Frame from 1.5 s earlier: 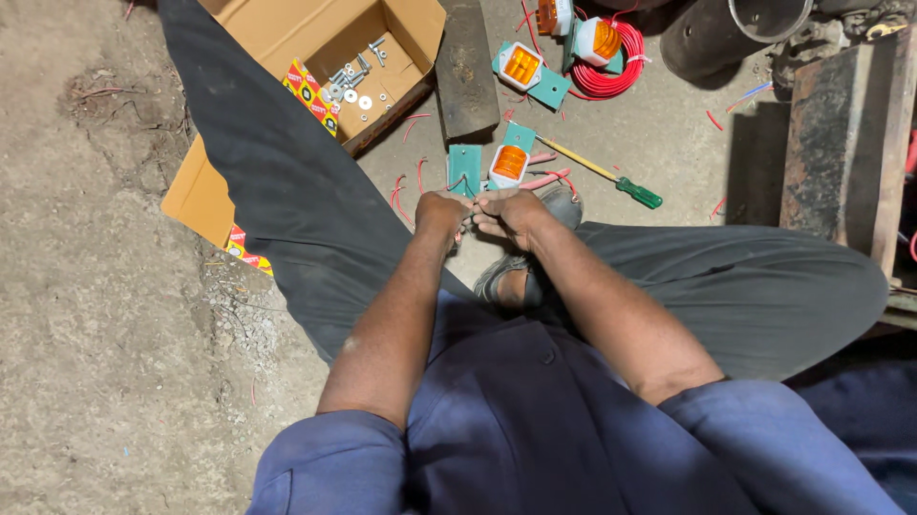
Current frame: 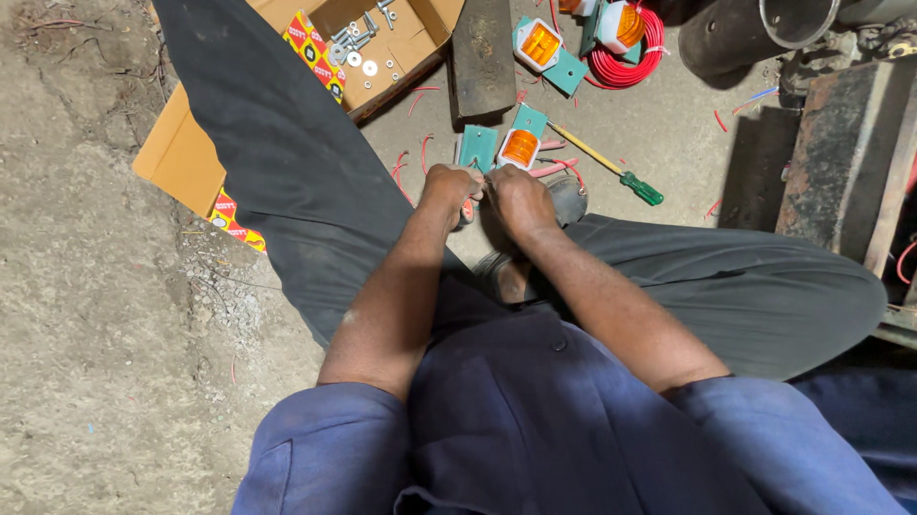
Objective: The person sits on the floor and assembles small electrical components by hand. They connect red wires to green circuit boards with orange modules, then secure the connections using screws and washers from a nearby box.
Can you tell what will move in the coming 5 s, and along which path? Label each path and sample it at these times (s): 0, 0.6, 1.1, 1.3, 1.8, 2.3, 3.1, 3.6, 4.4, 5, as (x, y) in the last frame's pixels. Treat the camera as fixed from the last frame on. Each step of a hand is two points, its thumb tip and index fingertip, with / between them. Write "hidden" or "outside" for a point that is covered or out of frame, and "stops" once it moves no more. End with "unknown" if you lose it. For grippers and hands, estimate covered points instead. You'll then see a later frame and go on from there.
amber lamp on green plate: (474, 154) (407, 138) (418, 115) (423, 112) (459, 128) (455, 128) (456, 159) (468, 167) (480, 150) (487, 149)
roll of black electrical tape: (466, 212) (400, 195) (410, 176) (418, 172) (446, 184) (449, 182) (449, 214) (462, 226) (481, 195) (479, 184)
left hand: (477, 185)/(483, 178) (411, 164)/(419, 161) (425, 139)/(432, 134) (433, 140)/(440, 134) (458, 151)/(467, 140) (461, 153)/(470, 142) (457, 188)/(465, 167) (474, 199)/(474, 177) (489, 169)/(475, 156) (501, 211)/(483, 173)
right hand: (492, 186)/(495, 183) (410, 172)/(410, 165) (421, 131)/(420, 142) (432, 146)/(444, 133) (465, 151)/(460, 160) (462, 144)/(454, 153) (466, 187)/(458, 193) (470, 179)/(466, 191) (479, 163)/(481, 177) (487, 157)/(496, 176)

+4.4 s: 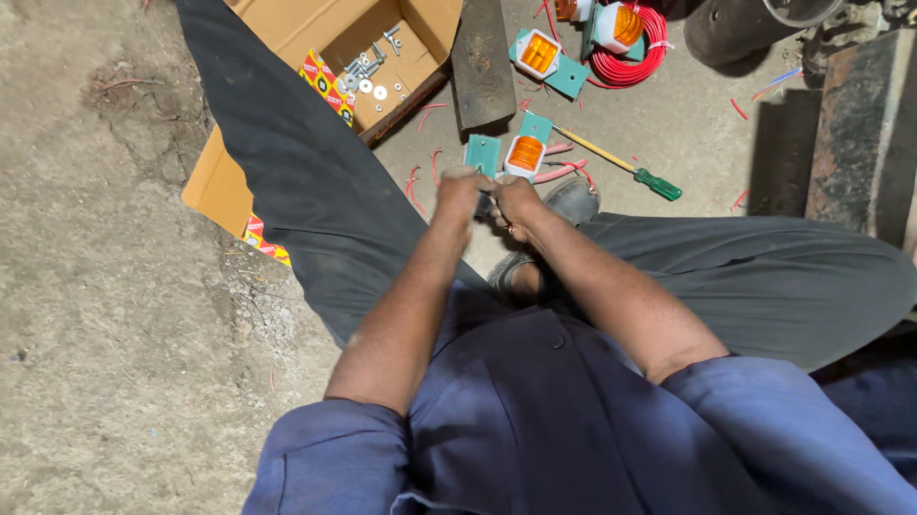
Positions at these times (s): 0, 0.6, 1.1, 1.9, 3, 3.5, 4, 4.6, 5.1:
amber lamp on green plate: (481, 160) (487, 159) (479, 162) (475, 155) (466, 144) (473, 136) (472, 145) (460, 139) (459, 132)
roll of black electrical tape: (483, 205) (481, 194) (474, 196) (473, 191) (473, 183) (499, 156) (495, 166) (484, 170) (492, 150)
short red wire with ring terminal: (510, 230) (516, 224) (514, 223) (504, 222) (489, 174) (502, 191) (515, 209) (515, 201) (516, 193)
left hand: (490, 178)/(478, 166) (502, 221)/(486, 183) (487, 222)/(466, 190) (492, 208)/(473, 203) (483, 193)/(474, 189) (490, 160)/(498, 162) (487, 172)/(490, 184) (480, 144)/(489, 159) (485, 142)/(491, 160)
right hand: (480, 173)/(482, 187) (487, 167)/(496, 186) (498, 183)/(494, 189) (491, 176)/(503, 184) (493, 169)/(489, 178) (491, 181)/(490, 189) (491, 177)/(491, 188) (506, 175)/(511, 171) (485, 155)/(488, 170)

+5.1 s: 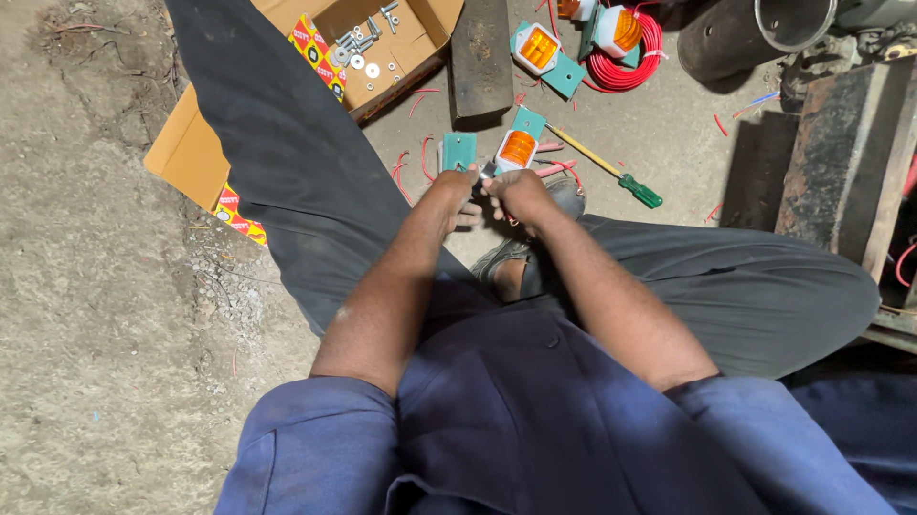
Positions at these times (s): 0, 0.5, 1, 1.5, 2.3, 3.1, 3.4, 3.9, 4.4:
amber lamp on green plate: (457, 154) (455, 148) (455, 154) (452, 155) (452, 163) (459, 161) (452, 168) (449, 165) (445, 172)
roll of black electrical tape: (486, 173) (471, 184) (476, 169) (467, 186) (468, 173) (481, 173) (473, 187) (472, 177) (453, 200)
left hand: (480, 166)/(484, 182) (471, 159)/(478, 167) (471, 162)/(470, 175) (464, 172)/(470, 179) (467, 169)/(457, 175) (466, 170)/(473, 171) (469, 170)/(470, 192) (460, 171)/(464, 178) (457, 182)/(460, 195)
right hand: (481, 180)/(482, 194) (490, 172)/(496, 174) (473, 183)/(482, 189) (481, 172)/(491, 178) (463, 192)/(469, 193) (476, 197)/(481, 191) (461, 200)/(465, 203) (464, 201)/(467, 196) (458, 201)/(461, 211)

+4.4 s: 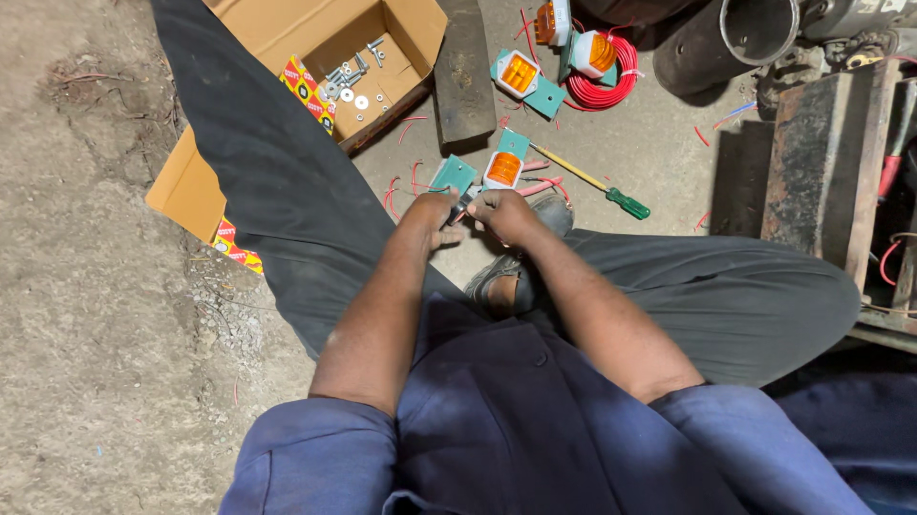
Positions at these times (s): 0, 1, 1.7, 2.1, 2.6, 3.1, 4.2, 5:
amber lamp on green plate: (451, 179) (446, 187) (448, 191) (451, 184) (439, 195) (439, 189) (464, 263) (464, 263)
roll of black electrical tape: (461, 207) (459, 223) hidden hidden hidden hidden hidden (386, 268)
short red wire with ring terminal: hidden (485, 259) (478, 247) (475, 248) (486, 251) (480, 245) (485, 307) (485, 307)
left hand: (464, 189)/(467, 201) (464, 227)/(447, 222) (457, 232)/(443, 232) (473, 218)/(457, 216) (486, 225)/(474, 226) (406, 196)/(401, 163) (427, 230)/(405, 219) (340, 172)/(337, 154)
right hand: (466, 207)/(470, 218) (470, 207)/(474, 207) (457, 210)/(460, 211) (455, 202)/(459, 206) (466, 204)/(459, 203) (448, 210)/(451, 213) (531, 178)/(531, 170) (475, 226)/(473, 227)

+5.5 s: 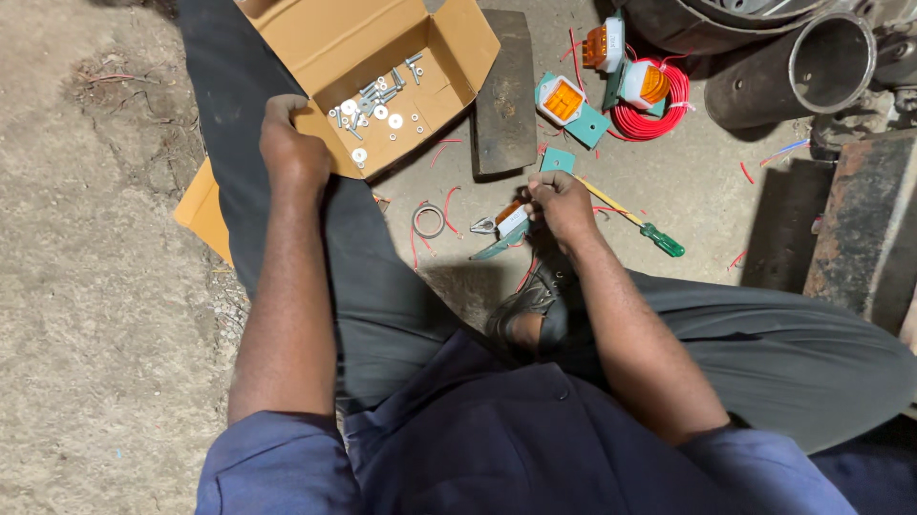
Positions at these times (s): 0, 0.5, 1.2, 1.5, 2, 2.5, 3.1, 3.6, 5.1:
amber lamp on green plate: (507, 229) (507, 229) (507, 229) (507, 229) (507, 229) (507, 229) (507, 229) (507, 229) (561, 148)
open cardboard box of screws and washers: (375, 93) (382, 89) outside stops
short red wire with ring terminal: (527, 272) (527, 272) hidden hidden hidden hidden hidden hidden (583, 226)
small silver bolt: hidden hidden hidden hidden (365, 52) (488, 168) (492, 172) (493, 155) (552, 115)
left hand: (302, 138)/(299, 105) (348, 140)/(341, 133) (367, 97)/(362, 91) (376, 91)/(371, 79) (368, 45)/(361, 45) (496, 172)/(478, 158) (494, 177)/(498, 161) (493, 165)/(489, 148) (548, 124)/(548, 118)
right hand: (532, 183)/(529, 186) (530, 177)/(526, 177) (502, 235)/(499, 226) (496, 228)/(496, 217) (497, 194)/(495, 188) (498, 176)/(482, 187) (508, 166)/(496, 163) (502, 157)/(491, 151) (570, 125)/(545, 129)

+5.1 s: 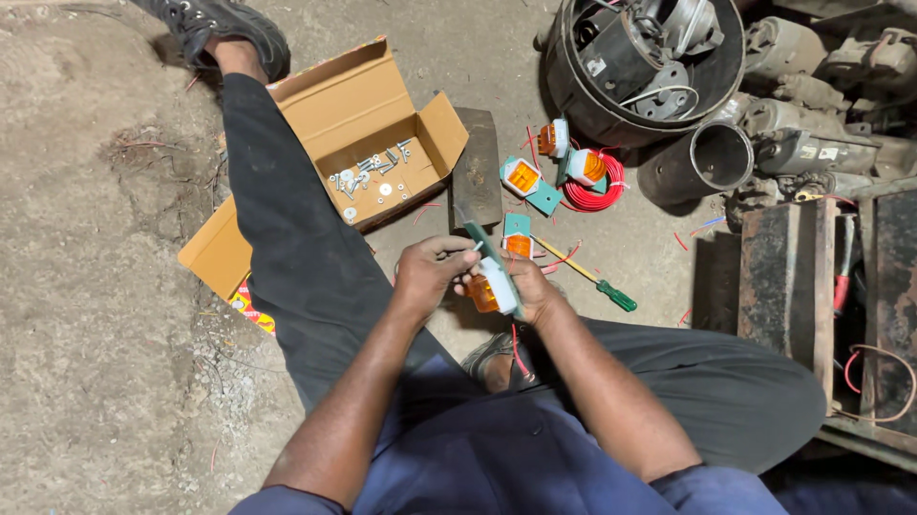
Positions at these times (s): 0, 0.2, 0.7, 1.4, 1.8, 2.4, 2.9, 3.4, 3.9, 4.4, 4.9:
amber lamp on green plate: (490, 276) (510, 272) (531, 263) (466, 232) (490, 222) (499, 197) (501, 186) (511, 174) (507, 183) (554, 169) (559, 142)
short red wire with ring terminal: (517, 352) (525, 351) (547, 327) (502, 244) (526, 195) (526, 172) (516, 169) (517, 170) hidden hidden hidden
small silver bolt: (477, 248) (487, 238) (471, 216) (448, 183) (491, 189) (493, 165) (494, 157) (503, 147) hidden hidden hidden
left hand: (473, 256)/(475, 249) (483, 244)/(483, 241) (508, 232)/(487, 213) (432, 185)/(444, 164) (475, 182)/(488, 171) (477, 161)/(485, 159) (477, 152)/(484, 148) (489, 145)/(493, 140) (500, 158)/(499, 160) (542, 150)/(540, 149) (415, 118)/(416, 117)
right hand: (497, 256)/(474, 257) (514, 253)/(486, 255) (532, 242)/(503, 252) (494, 241)/(465, 267) (544, 183)/(525, 181) (526, 171)/(508, 178) (512, 173)/(502, 173) (517, 171)/(514, 154) (521, 177)/(518, 170) (547, 163)/(550, 156) (577, 135)/(562, 139)

